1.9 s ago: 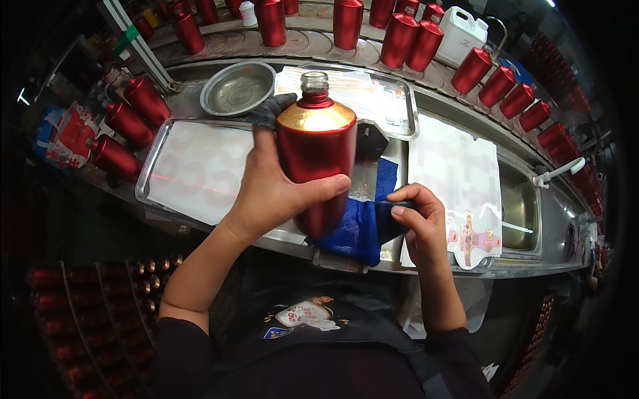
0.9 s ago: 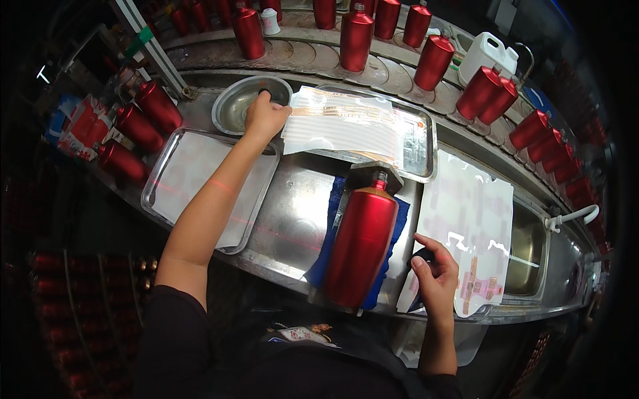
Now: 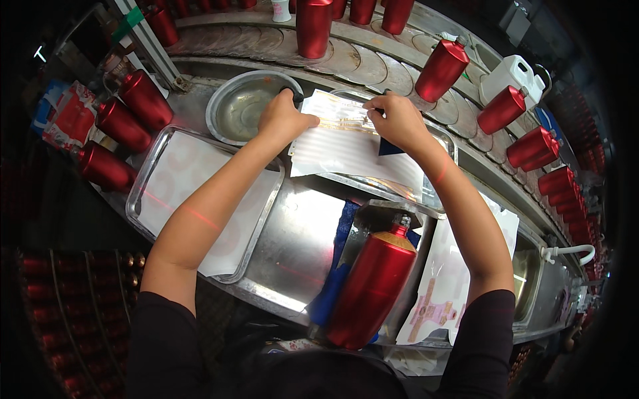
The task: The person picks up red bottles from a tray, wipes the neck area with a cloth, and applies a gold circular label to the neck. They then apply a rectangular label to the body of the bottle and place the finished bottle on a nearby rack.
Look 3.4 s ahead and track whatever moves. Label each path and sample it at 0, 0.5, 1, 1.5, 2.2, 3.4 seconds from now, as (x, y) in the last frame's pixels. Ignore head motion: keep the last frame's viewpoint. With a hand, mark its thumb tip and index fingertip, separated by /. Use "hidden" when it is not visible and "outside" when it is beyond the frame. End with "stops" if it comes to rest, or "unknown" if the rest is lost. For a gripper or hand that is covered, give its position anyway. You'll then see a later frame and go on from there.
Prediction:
dark blue scraper card: (389, 147) (389, 142) (391, 122) (393, 129) (386, 132) (363, 135)
long gold decal strip: (351, 117) (351, 117) (339, 104) (339, 109) (346, 90) (329, 111)
left hand: (315, 122)/(295, 105) (315, 123)/(295, 106) (304, 115)/(292, 98) (314, 116)/(315, 107) (316, 109)/(313, 95) (322, 108)/(307, 96)
right hand: (376, 112)/(369, 109) (368, 116)/(373, 114) (366, 93)/(371, 91) (370, 95)/(371, 91) (383, 97)/(375, 89) (335, 109)/(333, 100)

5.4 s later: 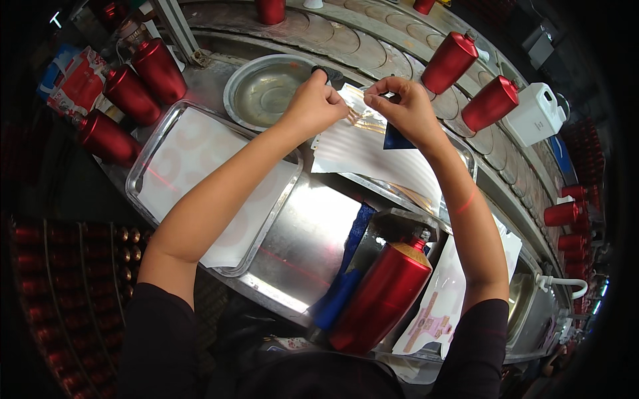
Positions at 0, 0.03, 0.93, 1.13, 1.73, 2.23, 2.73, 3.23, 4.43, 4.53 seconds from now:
dark blue scraper card: (396, 139) (396, 140) (390, 144) (391, 145) (394, 146) (397, 141) (375, 134) (428, 139) (431, 153) (430, 154)
long gold decal strip: (354, 113) (355, 112) (358, 110) (359, 111) (359, 112) (359, 126) (378, 153) (389, 157) (445, 165) (443, 164)
crumpled gold decal strip: hidden hidden hidden hidden (363, 102) (370, 95) (344, 102) (346, 106) hidden hidden
left hand: (344, 108)/(327, 91) (344, 108)/(327, 91) (356, 112)/(339, 93) (358, 113)/(341, 95) (357, 106)/(339, 94) (336, 112)/(318, 103) (352, 155)/(335, 142) (362, 159)/(340, 143) (474, 147)/(447, 105) (471, 142)/(445, 103)
right hand: (368, 98)/(371, 97) (367, 102)/(370, 99) (362, 107)/(363, 108) (364, 108)/(365, 107) (367, 110)/(369, 110) (375, 101)/(377, 102) (344, 101)/(337, 85) (410, 92)/(396, 82) (400, 135)/(397, 126) (401, 136)/(399, 130)

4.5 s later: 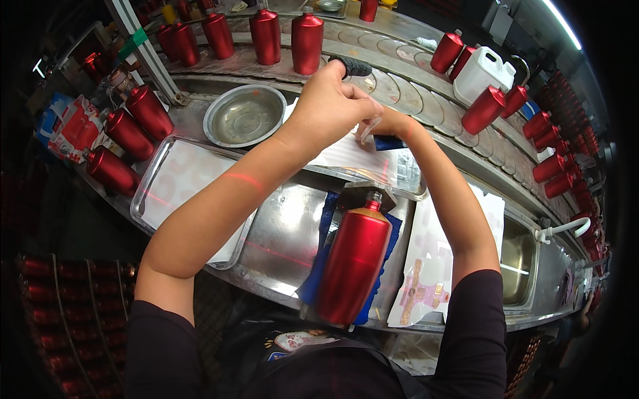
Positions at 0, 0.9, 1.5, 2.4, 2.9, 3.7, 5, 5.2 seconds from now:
dark blue scraper card: (387, 143) (414, 146) (491, 328) (417, 356) (391, 362) (387, 359) hidden hidden
long gold decal strip: (366, 131) (373, 148) (468, 283) (349, 311) (369, 318) (362, 314) (350, 311) (351, 312)
left hand: (381, 105)/(356, 86) (392, 86)/(366, 65) (435, 254)/(432, 212) (325, 304)/(317, 259) (351, 311)/(334, 255) (341, 308)/(325, 258) (323, 299)/(317, 255) (330, 305)/(318, 255)
right hand: (357, 134)/(356, 129) (399, 120)/(386, 111) (478, 275)/(472, 275) (365, 319)/(371, 323) (384, 323)/(388, 327) (381, 322)/(384, 326) (373, 320)/(378, 325) (372, 319)/(377, 324)

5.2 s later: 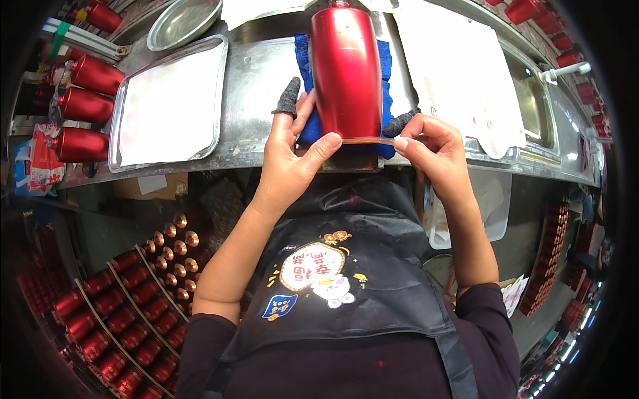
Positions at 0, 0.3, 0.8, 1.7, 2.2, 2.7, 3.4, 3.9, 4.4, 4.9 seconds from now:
long gold decal strip: (366, 140) (365, 141) (364, 140) (367, 140) (348, 140) (356, 142) (352, 141) (356, 144) (363, 141) (364, 141)
left hand: (337, 136)/(303, 92) (334, 135)/(300, 90) (336, 136)/(303, 92) (332, 171)/(329, 152) (352, 151)/(358, 134) (320, 170)/(318, 140) (347, 156)/(365, 137) (324, 170)/(317, 132) (329, 169)/(330, 146) (322, 165)/(330, 140)
right hand: (397, 141)/(405, 147) (394, 142)/(403, 148) (392, 142)/(402, 147) (391, 139)/(395, 144) (380, 141)/(387, 145) (391, 148)/(399, 152) (384, 142)/(390, 147) (394, 150)/(402, 155) (393, 143)/(399, 147) (393, 142)/(399, 146)

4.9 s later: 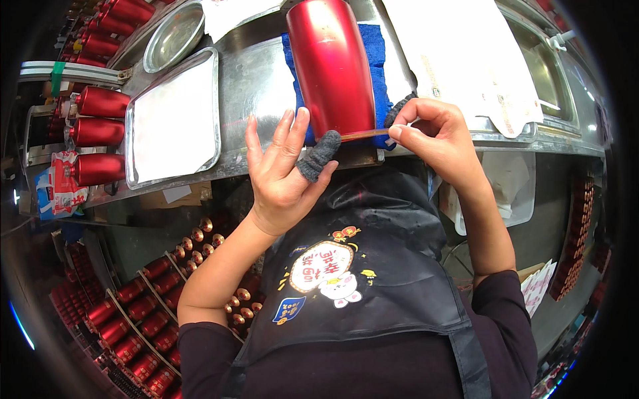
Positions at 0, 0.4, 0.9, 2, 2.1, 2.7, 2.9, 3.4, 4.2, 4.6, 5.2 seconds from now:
dark blue scraper card: hidden hidden hidden hidden hidden hidden (420, 183) (436, 191) (423, 185) (433, 184) (420, 181)
long gold decal strip: (361, 134) (349, 136) (354, 138) (350, 137) (349, 137) (367, 132) (354, 135) (355, 138) (349, 136) (355, 136) (354, 135)
left hand: (323, 163)/(326, 138) (350, 153)/(351, 140) (329, 172)/(318, 137) (332, 158)/(319, 119) (327, 163)/(314, 126) (342, 155)/(354, 133) (353, 144)/(341, 97) (325, 171)/(317, 143) (335, 153)/(319, 112) (321, 167)/(317, 143) (347, 139)/(348, 108)

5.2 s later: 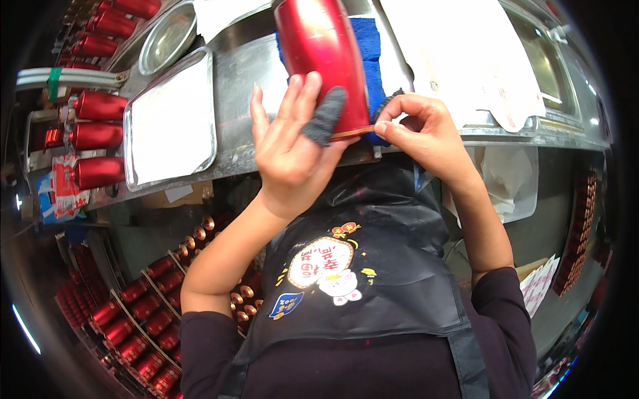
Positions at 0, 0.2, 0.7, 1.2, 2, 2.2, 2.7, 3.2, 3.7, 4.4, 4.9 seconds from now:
red bottle with gold shoulder: (321, 60) (322, 64) (322, 65) (323, 62) (322, 66) (320, 65) (320, 66) (310, 66) (296, 56) (315, 61) (325, 57)
dark blue scraper card: (419, 178) (417, 183) (420, 180) (414, 178) (375, 192) (383, 196) (368, 198) (359, 197) (375, 191) hidden hidden
long gold decal strip: (350, 132) (341, 134) (353, 132) (348, 132) (343, 136) (338, 136) (336, 139) (325, 137) (318, 129) (334, 131) (339, 130)
left hand: (343, 136)/(343, 104) (332, 150)/(312, 108) (321, 159)/(322, 136) (347, 140)/(333, 91) (329, 160)/(322, 130) (320, 165)/(308, 135) (320, 167)/(322, 140) (307, 163)/(315, 138) (328, 139)/(333, 122) (348, 131)/(316, 66) (334, 132)/(297, 75)
right hand: (378, 129)/(385, 133) (373, 134)/(381, 137) (378, 129)/(385, 133) (376, 127)/(381, 130) (354, 128)/(374, 110) (364, 125)/(368, 107) (347, 133)/(372, 108) (344, 125)/(357, 108) (367, 128)/(358, 108) (368, 163)/(360, 139) (378, 160)/(369, 134)

